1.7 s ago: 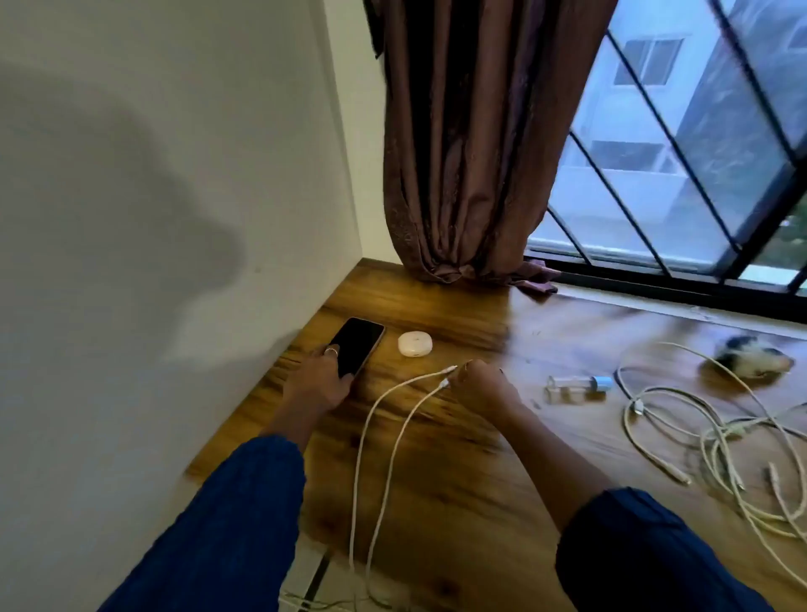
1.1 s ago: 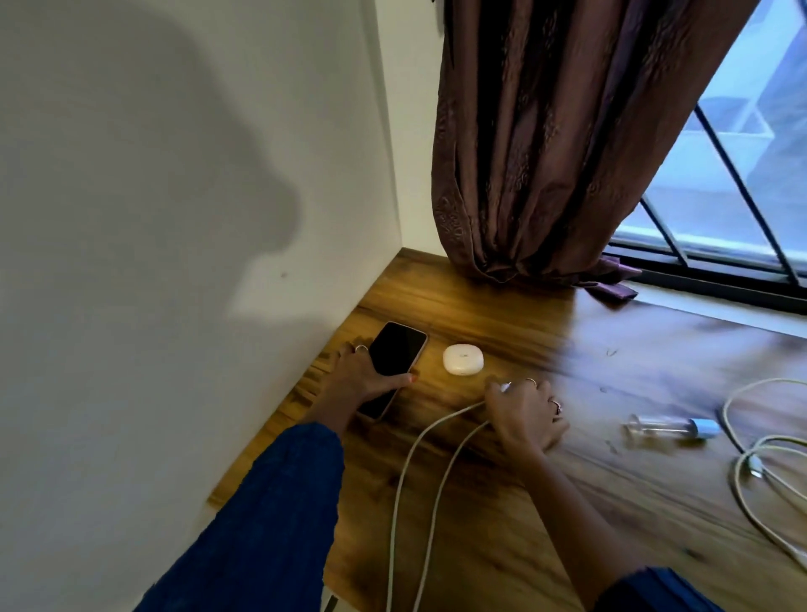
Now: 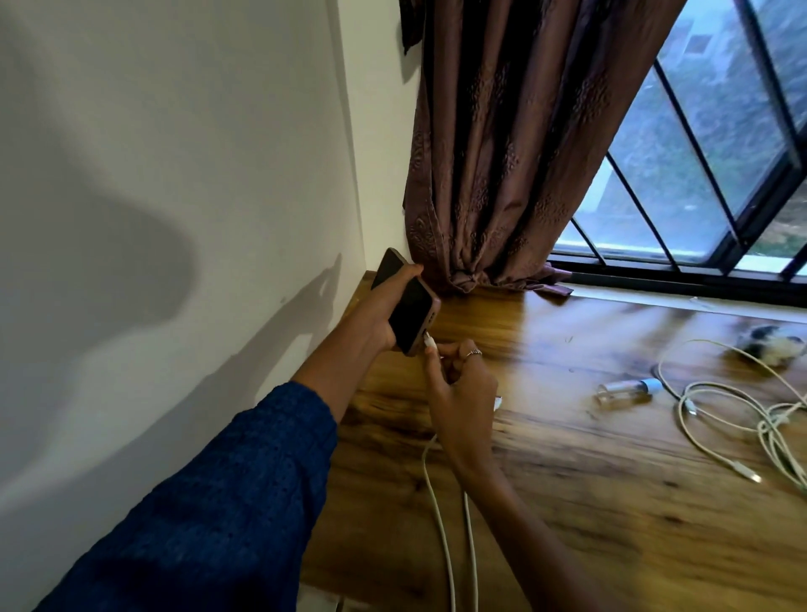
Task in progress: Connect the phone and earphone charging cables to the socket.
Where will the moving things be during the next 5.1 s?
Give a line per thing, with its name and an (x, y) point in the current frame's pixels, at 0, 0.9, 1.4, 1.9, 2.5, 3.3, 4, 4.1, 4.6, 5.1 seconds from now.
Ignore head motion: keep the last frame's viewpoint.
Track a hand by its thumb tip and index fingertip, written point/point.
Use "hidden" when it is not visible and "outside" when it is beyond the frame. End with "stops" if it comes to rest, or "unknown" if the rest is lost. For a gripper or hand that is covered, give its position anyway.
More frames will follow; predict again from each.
black smartphone: (409, 303) (395, 327) (397, 372) (406, 386) stops
white earbud case: (454, 363) (454, 363) (454, 363) (454, 363) (456, 363) (494, 341) (494, 351) (493, 359) (489, 368) (494, 374)
white phone charging cable: (440, 524) (423, 553) (383, 578) stops
white earbud charging cable: (470, 536) (470, 536) (470, 536) (469, 527) (470, 518) (503, 493) (504, 511) (503, 519) (491, 540) (484, 530)
left hand: (428, 270)/(420, 297) (423, 309)/(388, 321) (427, 367)/(385, 362) (437, 395)/(379, 368) (461, 363)/(440, 335) (493, 332)/(493, 335) (503, 343)/(496, 338) (504, 352)/(495, 344) (501, 363)/(490, 355) (501, 394)/(501, 358)
right hand: (430, 346)/(429, 359) (416, 381)/(416, 392) (458, 417)/(451, 424) (501, 413)/(503, 411) (495, 406)/(506, 381) (511, 370)/(510, 361) (511, 374)/(507, 371) (509, 378)/(505, 379) (505, 389)/(500, 390) (499, 392)/(501, 401)

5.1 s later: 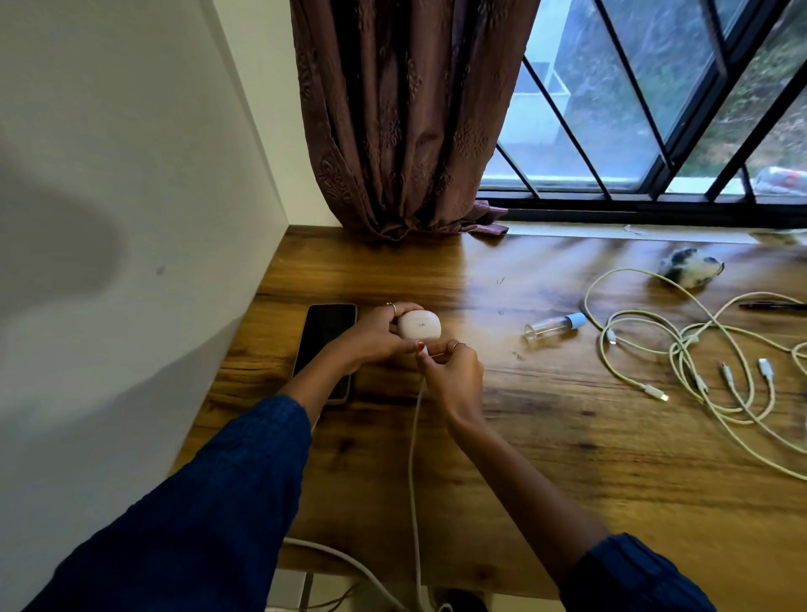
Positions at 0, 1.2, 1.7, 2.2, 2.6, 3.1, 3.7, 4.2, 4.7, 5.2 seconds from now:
left hand: (423, 346)/(425, 309) (224, 411)/(220, 394) outside outside outside outside outside (231, 488)/(240, 475) (271, 384)/(263, 372) (247, 356)/(248, 376)
right hand: (420, 344)/(423, 353) (333, 404)/(329, 386) outside outside (218, 611)/(225, 604) outside/(227, 610) outside (324, 484)/(303, 489) (426, 376)/(443, 357) (398, 340)/(418, 306)

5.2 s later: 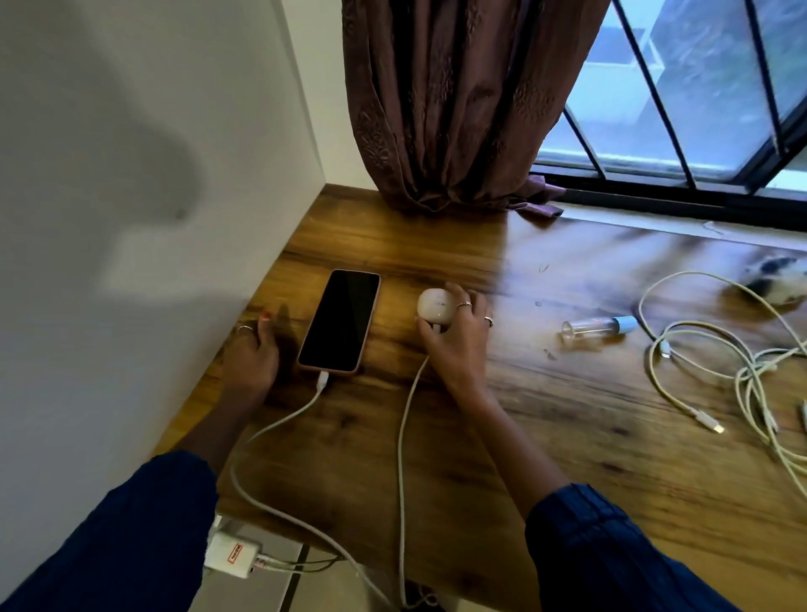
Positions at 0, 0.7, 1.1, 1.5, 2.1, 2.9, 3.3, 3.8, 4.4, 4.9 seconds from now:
black smartphone: (340, 321) (340, 321) (340, 321) (340, 321) (340, 321) (344, 312) (333, 281) (333, 281) (341, 320) (343, 319)
white earbud case: (438, 305) (441, 274) (439, 280) (434, 310) stops
left hand: (260, 314)/(262, 334) (258, 314)/(263, 334) (260, 312)/(261, 331) (262, 315)/(264, 333) (275, 323)/(269, 334) (282, 322)/(276, 322) (284, 325)/(276, 343) (285, 325)/(277, 339) (282, 323)/(277, 326) (299, 271)/(305, 290)
right hand: (418, 319)/(446, 285) (417, 293)/(466, 240) (416, 297)/(454, 252) (418, 316)/(447, 288) (343, 306)/(408, 272) (305, 321)/(384, 292) (286, 298)/(374, 259) (284, 298)/(373, 260) (299, 330)/(377, 299) (322, 311)/(394, 265)

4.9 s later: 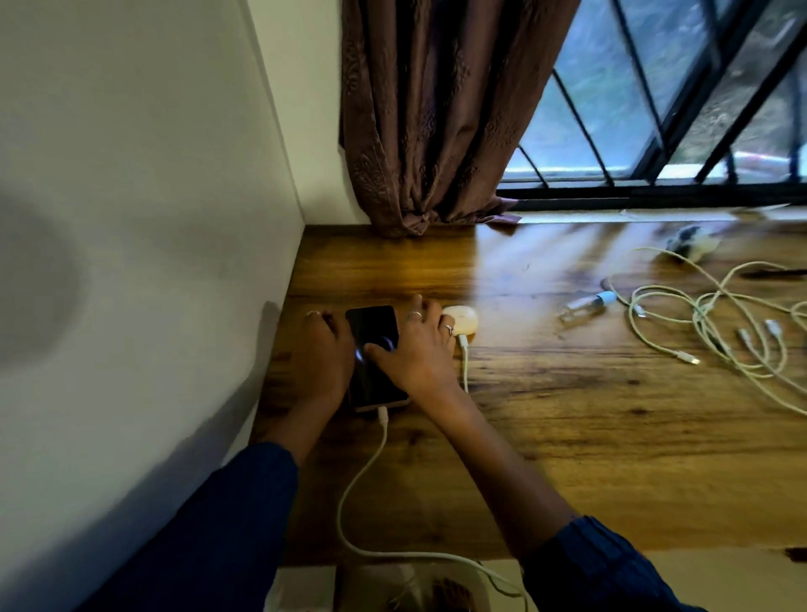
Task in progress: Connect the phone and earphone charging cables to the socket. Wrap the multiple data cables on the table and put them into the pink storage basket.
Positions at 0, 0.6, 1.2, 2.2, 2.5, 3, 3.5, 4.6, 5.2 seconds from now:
yellowish data cable: (649, 341) (649, 341) (660, 292) outside outside outside outside outside outside
left hand: (337, 308)/(346, 325) (537, 302)/(532, 292) (625, 310)/(614, 307) outside outside outside outside outside outside
right hand: (373, 339)/(427, 285) (575, 332)/(631, 297) (698, 307)/(679, 283) outside outside outside outside outside outside

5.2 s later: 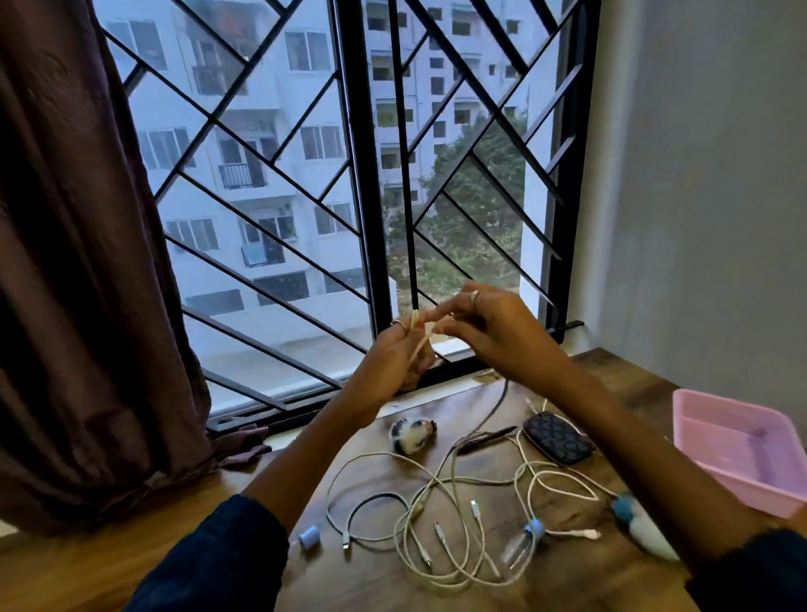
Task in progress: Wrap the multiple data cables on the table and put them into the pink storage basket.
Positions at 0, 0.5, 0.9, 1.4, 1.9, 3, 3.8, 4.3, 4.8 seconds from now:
yellowish data cable: (421, 336) (428, 365) (453, 345) (414, 335) (457, 395) (523, 391) (676, 368) (730, 366) (730, 364)
left hand: (420, 312)/(442, 334) (423, 332)/(463, 380) (438, 310)/(487, 316) (434, 319)/(427, 282) (461, 380)/(479, 392) (507, 345)/(528, 368) (641, 336)/(662, 359) (694, 336)/(713, 355) (704, 337)/(714, 352)
right hand: (437, 325)/(432, 318) (434, 341)/(432, 340) (471, 357)/(455, 368) (452, 451)/(432, 440) (484, 374)/(478, 367) (542, 416)/(524, 409) (698, 378)/(685, 373) (738, 382)/(731, 374) (737, 375)/(734, 369)

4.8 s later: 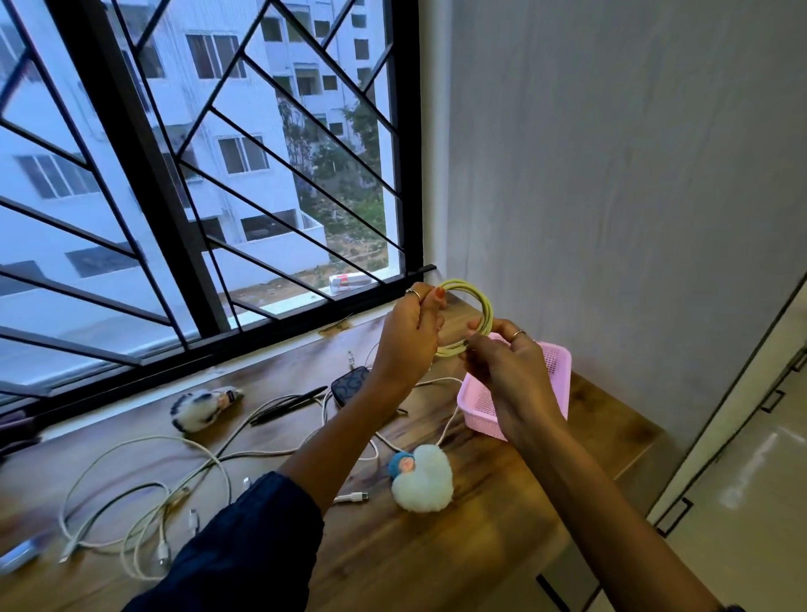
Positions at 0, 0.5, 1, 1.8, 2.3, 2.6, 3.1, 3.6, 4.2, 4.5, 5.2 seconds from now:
yellowish data cable: (463, 317) (452, 328) (459, 332) (463, 345) (489, 365) (512, 371) (510, 366) (507, 372) (515, 379) (515, 379) hidden
left hand: (436, 289)/(448, 304) (420, 300)/(436, 321) (426, 302)/(442, 320) (425, 326)/(450, 338) (462, 369)/(471, 386) (507, 388)/(511, 398) (491, 363)/(479, 347) (486, 383)/(481, 353) (409, 392)/(404, 376) (297, 415)/(287, 400) (29, 547)/(36, 531)
right hand: (468, 329)/(473, 321) (459, 339)/(453, 332) (467, 346)/(457, 341) (461, 380)/(472, 362) (499, 382)/(510, 372) (528, 379)/(535, 372) (531, 366)/(531, 359) (524, 364)/(526, 360) (474, 350)/(476, 351) (372, 364)/(373, 360) (210, 466)/(221, 459)

